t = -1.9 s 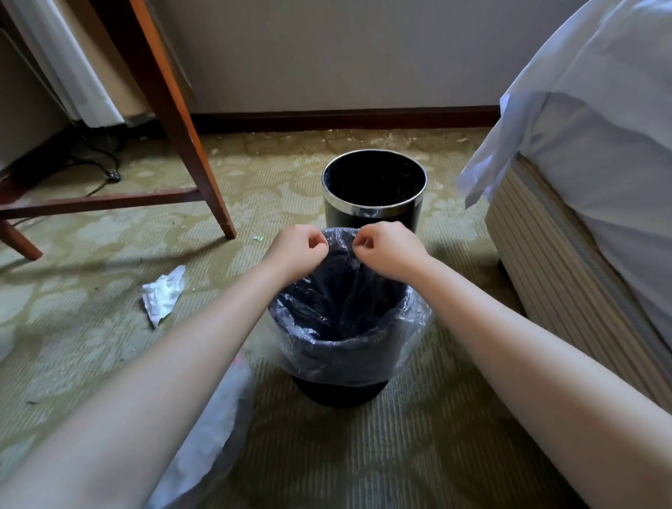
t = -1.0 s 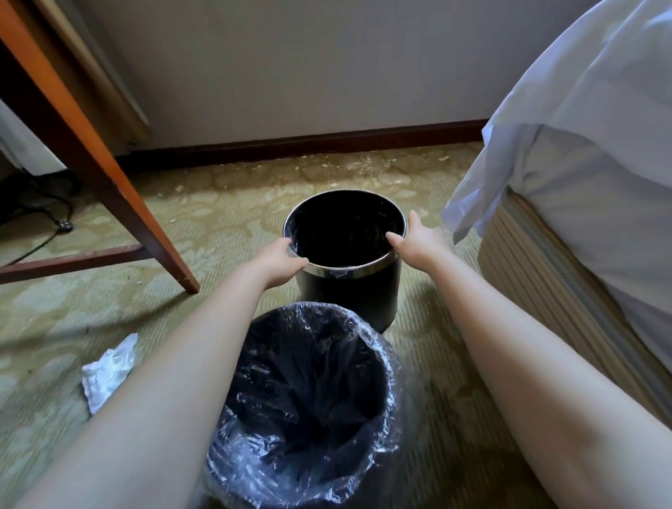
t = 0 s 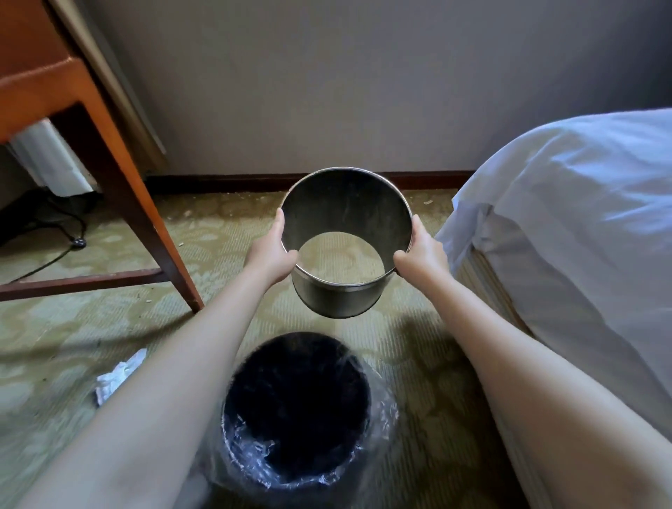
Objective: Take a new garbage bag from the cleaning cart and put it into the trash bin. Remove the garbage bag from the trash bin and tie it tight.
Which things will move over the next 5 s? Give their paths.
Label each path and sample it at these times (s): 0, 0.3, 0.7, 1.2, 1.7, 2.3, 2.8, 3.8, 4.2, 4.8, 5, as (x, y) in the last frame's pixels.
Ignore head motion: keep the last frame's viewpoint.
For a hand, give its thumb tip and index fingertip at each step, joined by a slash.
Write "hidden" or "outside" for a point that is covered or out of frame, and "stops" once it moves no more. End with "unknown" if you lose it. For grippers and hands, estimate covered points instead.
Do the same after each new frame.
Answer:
black bin shell with silver rim: (344, 239) (323, 174) (259, 245) (259, 365) (272, 420) (289, 444) (295, 454) stops
left hand: (294, 250)/(279, 205) (248, 186)/(231, 122) (156, 235)/(177, 170) (171, 314)/(197, 264) (199, 400)/(209, 323) (237, 435)/(224, 379) (116, 462)/(113, 460) outside (15, 413)/outside unknown
right hand: (405, 255)/(412, 216) (404, 189)/(404, 160) (388, 227)/(376, 205) (384, 297)/(374, 278) (363, 391)/(372, 345) (355, 429)/(371, 398) (198, 462)/(194, 447) (118, 451)/(131, 459) (129, 341)/(131, 335) unknown

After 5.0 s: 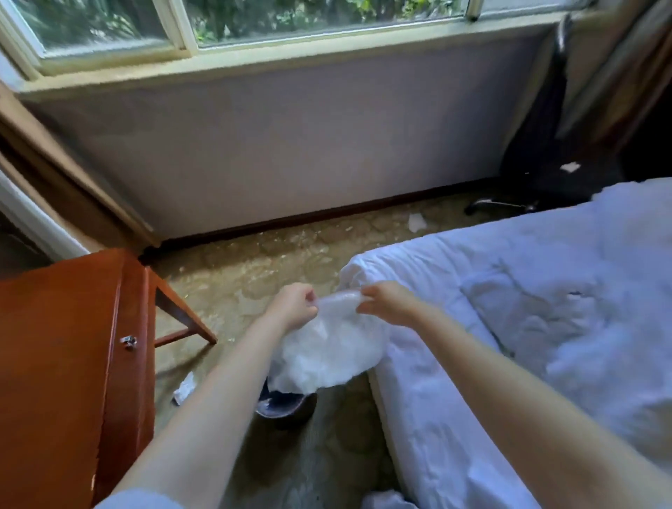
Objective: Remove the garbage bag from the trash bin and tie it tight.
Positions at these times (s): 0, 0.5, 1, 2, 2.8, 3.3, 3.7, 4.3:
clear garbage bag of white waste: (330, 344) (518, 414) outside hidden hidden hidden hidden hidden
left hand: (314, 307)/(313, 306) (506, 353)/(498, 352) outside unknown
right hand: (356, 310)/(372, 309) (566, 420)/(582, 439) unknown

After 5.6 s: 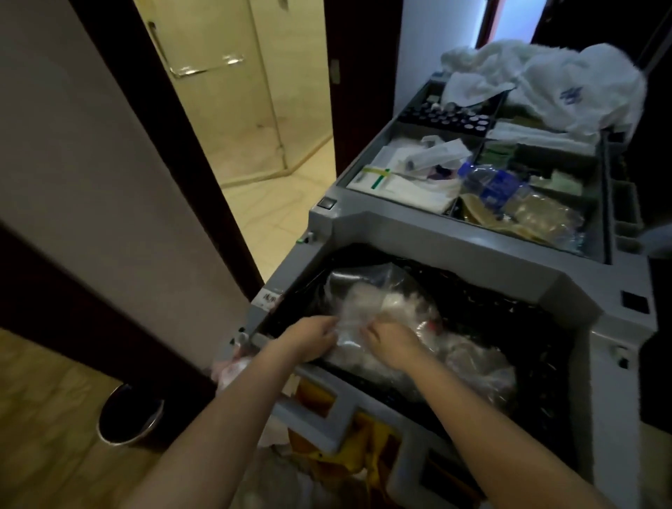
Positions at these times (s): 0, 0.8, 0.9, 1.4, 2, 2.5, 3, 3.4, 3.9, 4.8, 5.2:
clear garbage bag of white waste: (373, 315) (372, 341) (372, 341) (372, 341) hidden hidden hidden hidden hidden hidden hidden
left hand: (336, 332)/(339, 318) (330, 296)/(329, 298) (310, 287)/(313, 284) (3, 433)/(10, 405) unknown
right hand: (364, 326)/(368, 332) (375, 297)/(376, 290) (357, 289)/(354, 284) (76, 402)/(64, 408) outside unknown

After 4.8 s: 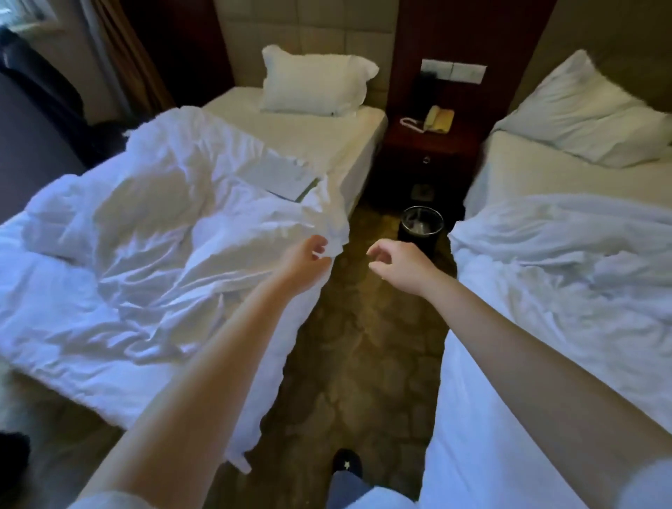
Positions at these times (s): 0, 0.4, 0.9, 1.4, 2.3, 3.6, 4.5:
left hand: (329, 255)/(327, 241) (367, 172)/(369, 164) (419, 132)/(421, 128) (427, 110)/(426, 109) (389, 99)/(386, 100) (418, 180)/(410, 182) (414, 226)/(398, 229)
right hand: (370, 259)/(366, 251) (399, 176)/(398, 174) (445, 138)/(444, 138) (449, 108)/(446, 110) (406, 90)/(402, 92) (419, 170)/(413, 172) (416, 207)/(402, 202)

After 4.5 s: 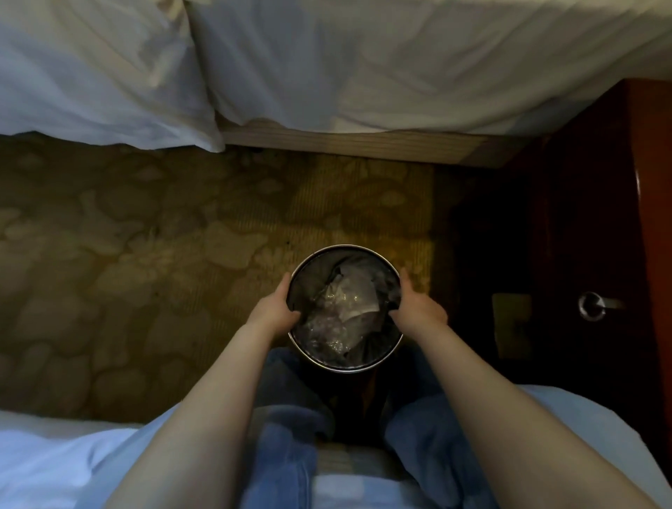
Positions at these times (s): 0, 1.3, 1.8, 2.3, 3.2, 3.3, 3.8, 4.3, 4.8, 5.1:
black bin shell with silver rim: (344, 309) (287, 318) (62, 250) (166, 222) (173, 206) stops
left hand: (298, 312)/(286, 268) (75, 340)/(80, 187) outside (102, 246)/(82, 206) (142, 203)/(141, 196) (180, 197)/(179, 193) (323, 266)/(308, 248) (306, 260)/(307, 262) (321, 292)/(319, 291) (326, 295)/(319, 295)
right hand: (393, 308)/(405, 264) (453, 309)/(439, 236) (155, 205)/(136, 157) (211, 194)/(205, 172) (214, 178)/(217, 179) (242, 183)/(244, 182) (357, 261)/(368, 238) (361, 258)/(363, 260) (342, 237)/(355, 216) (376, 253)/(379, 255)

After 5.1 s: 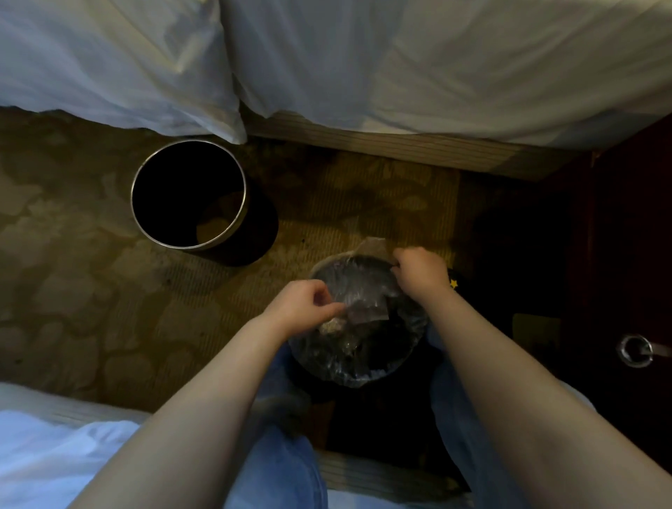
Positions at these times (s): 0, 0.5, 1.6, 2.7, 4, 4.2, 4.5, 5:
clear garbage bag with wrappers: (357, 315) (357, 316) (360, 307) (373, 284) (354, 288) (353, 289) (358, 292) (353, 293)
left hand: (340, 305)/(332, 304) (335, 272)/(331, 270) (336, 306)/(318, 294) (325, 273)/(337, 268) (296, 276)/(293, 288) (344, 314)/(312, 257) (324, 294)/(305, 243) (316, 302)/(319, 298)
right hand: (395, 263)/(398, 266) (384, 268)/(389, 269) (387, 327)/(393, 301) (344, 324)/(358, 301) (431, 281)/(428, 289) (417, 290)/(406, 298) (412, 281)/(418, 274) (376, 296)/(395, 224)

